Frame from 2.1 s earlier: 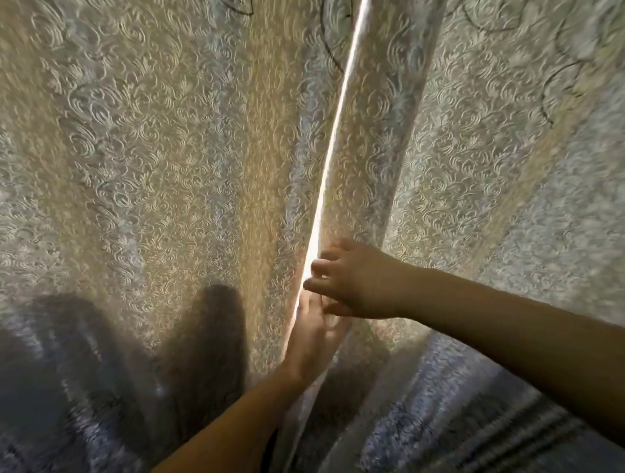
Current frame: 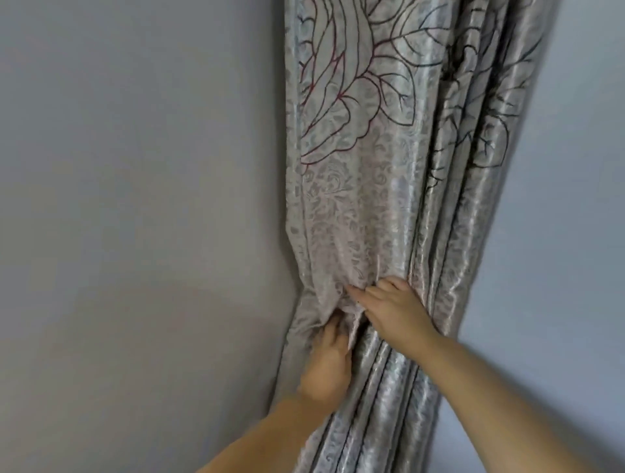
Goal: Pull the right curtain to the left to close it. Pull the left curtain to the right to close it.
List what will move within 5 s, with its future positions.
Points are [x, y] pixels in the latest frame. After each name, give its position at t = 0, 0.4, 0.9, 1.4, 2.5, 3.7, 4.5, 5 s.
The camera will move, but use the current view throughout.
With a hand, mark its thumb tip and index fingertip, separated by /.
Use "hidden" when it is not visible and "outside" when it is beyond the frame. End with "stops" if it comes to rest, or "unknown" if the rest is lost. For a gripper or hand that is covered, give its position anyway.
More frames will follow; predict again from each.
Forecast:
silver floral curtain: [391, 215] [380, 268] [278, 331] hidden hidden hidden hidden hidden
left hand: [337, 344]/[340, 321] [344, 363]/[342, 334] outside unknown
right hand: [366, 308]/[349, 288] [379, 327]/[359, 310] outside unknown

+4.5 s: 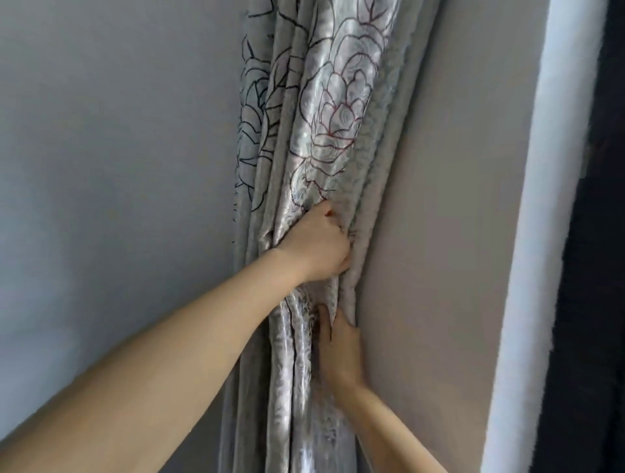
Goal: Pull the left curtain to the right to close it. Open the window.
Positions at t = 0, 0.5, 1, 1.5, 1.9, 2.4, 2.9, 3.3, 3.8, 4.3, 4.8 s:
silver floral curtain: [312, 195] [244, 196] [255, 206] [261, 296] outside outside outside outside hidden hidden hidden
left hand: [344, 255]/[322, 253] [282, 227]/[267, 235] [289, 230]/[277, 239] [294, 366]/[306, 366] outside outside unknown
right hand: [323, 303]/[325, 295] [268, 271]/[271, 265] [269, 273]/[276, 259] outside/[348, 455] outside unknown

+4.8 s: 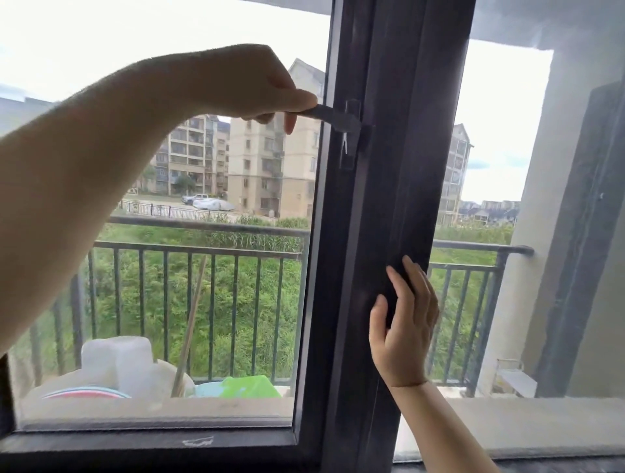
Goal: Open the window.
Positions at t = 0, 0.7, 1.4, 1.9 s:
black-framed casement window with handle: [176, 215] [191, 205] [199, 226] [162, 218]
left hand: [316, 99]/[291, 132] [229, 252]/[242, 213] [236, 248]/[244, 210] [236, 226]/[241, 199]
right hand: [385, 290]/[391, 267] [263, 299]/[274, 256] [250, 279]/[272, 247] [241, 245]/[254, 226]

